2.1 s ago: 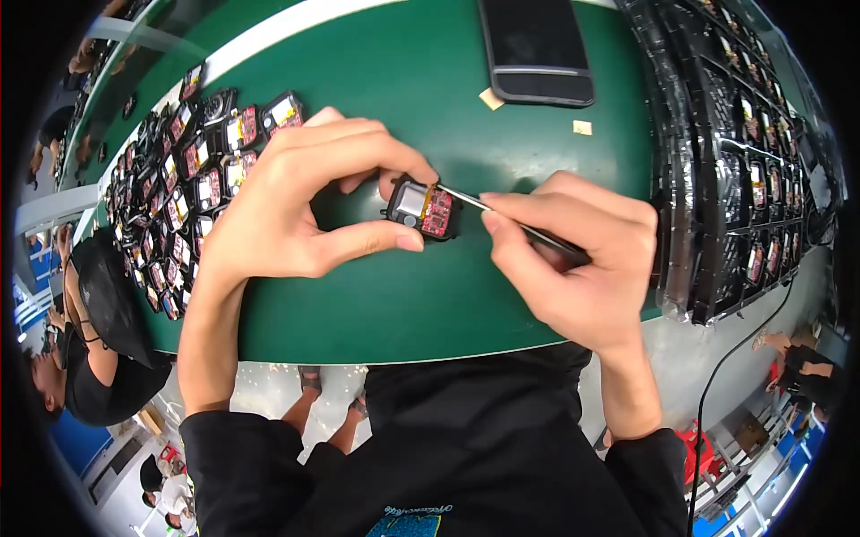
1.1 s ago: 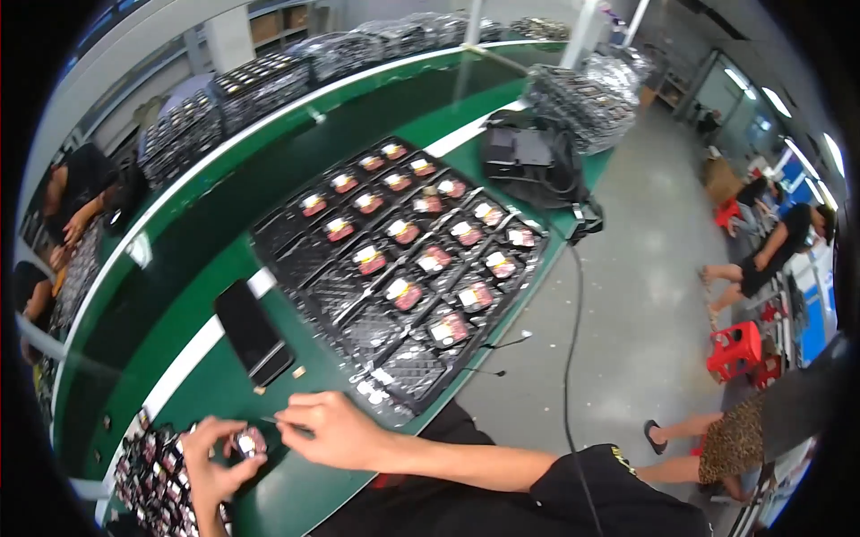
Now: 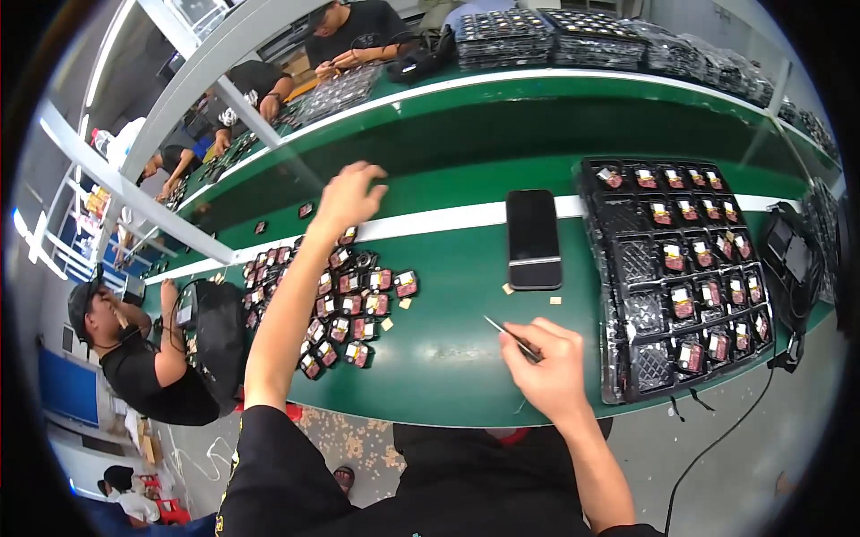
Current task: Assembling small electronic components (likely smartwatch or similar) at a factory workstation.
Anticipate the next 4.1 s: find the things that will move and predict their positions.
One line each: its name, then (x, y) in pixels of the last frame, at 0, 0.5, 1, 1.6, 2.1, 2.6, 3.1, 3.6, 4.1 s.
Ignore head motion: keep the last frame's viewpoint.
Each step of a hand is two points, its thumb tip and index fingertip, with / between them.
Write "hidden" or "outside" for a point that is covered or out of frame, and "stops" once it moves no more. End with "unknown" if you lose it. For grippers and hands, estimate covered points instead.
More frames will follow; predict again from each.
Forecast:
metal tweezers with black grip: (515, 340) (525, 335) (534, 328) (520, 345) (515, 349) (514, 350) (514, 352) (511, 357) (518, 347)
open smartwatch case with red circuit board: (306, 211) (357, 209) (464, 324) (469, 335) (469, 334) (468, 332) (466, 338) stops
left hand: (381, 189)/(380, 177) (360, 215)/(367, 197) (470, 361)/(479, 310) (467, 363)/(484, 322) (462, 365)/(480, 322) (465, 362)/(476, 321) (458, 367)/(474, 325) (458, 369)/(471, 333) (457, 369)/(464, 331)
right hand: (508, 338)/(509, 324) (519, 332)/(522, 321) (527, 324)/(530, 316) (518, 341)/(518, 329) (511, 349)/(510, 342) (510, 350)/(506, 336) (511, 352)/(508, 342) (507, 357)/(503, 348) (506, 345)/(505, 334)

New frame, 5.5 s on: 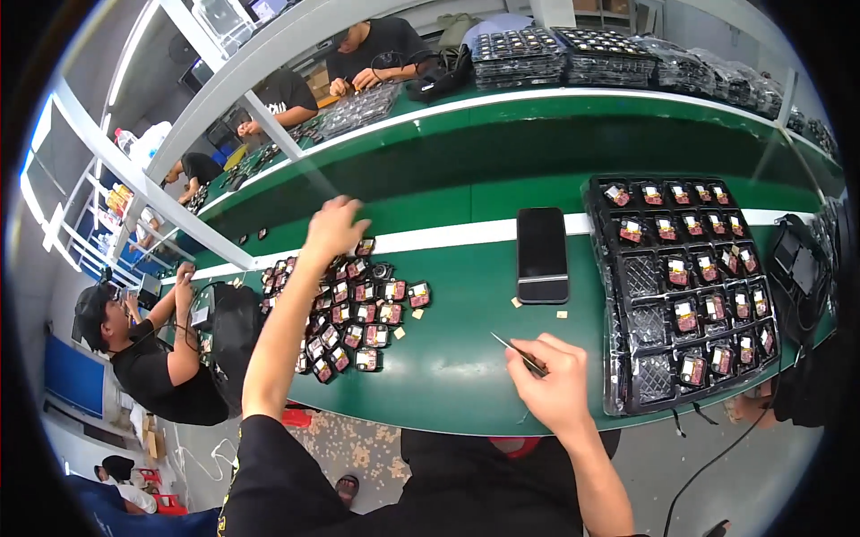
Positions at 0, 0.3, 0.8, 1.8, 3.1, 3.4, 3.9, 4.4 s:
open smartwatch case with red circuit board: (262, 234) (344, 220) (371, 245) (481, 346) stops
left hand: (367, 224)/(364, 206) (348, 226)/(349, 209) (463, 331)/(483, 312) (472, 373)/(494, 337) (468, 376)/(486, 338) stops
right hand: (514, 353)/(515, 341) (515, 357)/(513, 347) (518, 338)/(519, 333) (527, 363)/(525, 356) (523, 368)/(517, 355) stops

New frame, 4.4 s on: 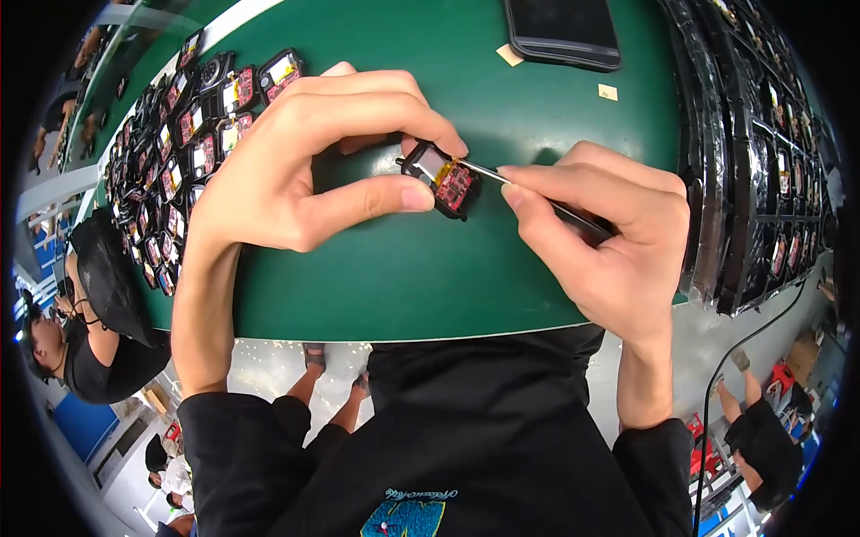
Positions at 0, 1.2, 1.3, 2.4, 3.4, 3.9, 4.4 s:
metal tweezers with black grip: (532, 199) (529, 206) (529, 207) (548, 182) (539, 173) (553, 169) (565, 157)
open smartwatch case with red circuit board: (441, 179) (439, 180) (438, 179) (434, 178) (750, 82) stops
open smartwatch case with red circuit board: hidden hidden hidden (133, 51) (133, 51) (182, 4) (425, 153)
left hand: (416, 222)/(444, 148) (407, 218)/(442, 148) (408, 217)/(443, 147) (421, 210)/(432, 138) outside (213, 12)/outside (440, 219)/(430, 100)
right hand: (524, 194)/(511, 174) (518, 200)/(508, 183) (519, 200)/(509, 182) (534, 169)/(536, 143) (529, 170)/(529, 145) (541, 164)/(544, 142) (558, 153)/(560, 133)

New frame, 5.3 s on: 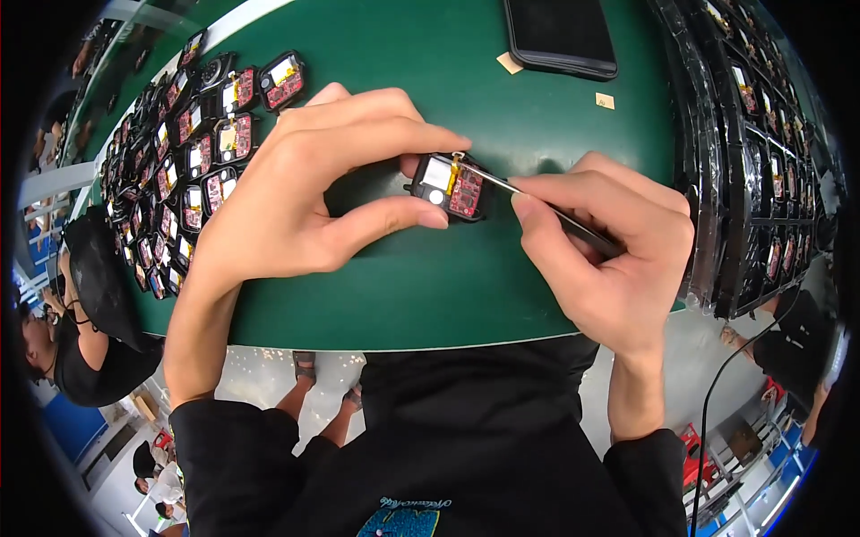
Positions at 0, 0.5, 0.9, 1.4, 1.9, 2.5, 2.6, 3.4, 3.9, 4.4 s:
metal tweezers with black grip: (537, 205) (542, 206) (523, 196) (537, 206) (521, 199) (533, 214) (532, 216) (553, 206) (522, 166) (510, 157)
open smartwatch case with red circuit board: (450, 187) (452, 184) (450, 181) (439, 189) (442, 183) (439, 193) (437, 194) (437, 189) (547, 226) (774, 193)
left hand: (415, 230)/(450, 147) (418, 226)/(437, 136) (413, 223)/(434, 142) (400, 233)/(430, 141) (407, 233)/(432, 143) (404, 243)/(431, 151) (401, 241)/(431, 151) (401, 231)/(432, 147) (498, 257)/(553, 182) (722, 176)/(761, 153)
right hand: (529, 202)/(522, 185) (532, 202)/(524, 178) (526, 201)/(509, 169) (525, 209)/(515, 180) (524, 206)/(514, 174) (529, 211)/(513, 187) (529, 211)/(510, 190) (538, 199)/(528, 177) (518, 179)/(528, 163) (510, 164)/(509, 140)

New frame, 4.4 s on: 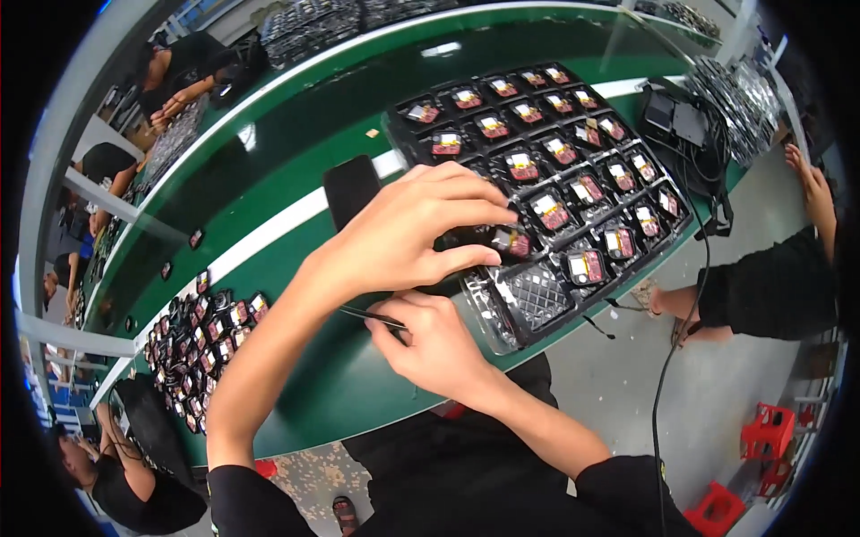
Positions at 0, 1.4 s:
metal tweezers with black grip: (374, 318) (403, 304)
open smartwatch case with red circuit board: (196, 239) (340, 339)
left hand: (488, 258)/(513, 215) (353, 375)/(346, 321)
right hand: (373, 322)/(372, 309) (397, 305)/(393, 292)

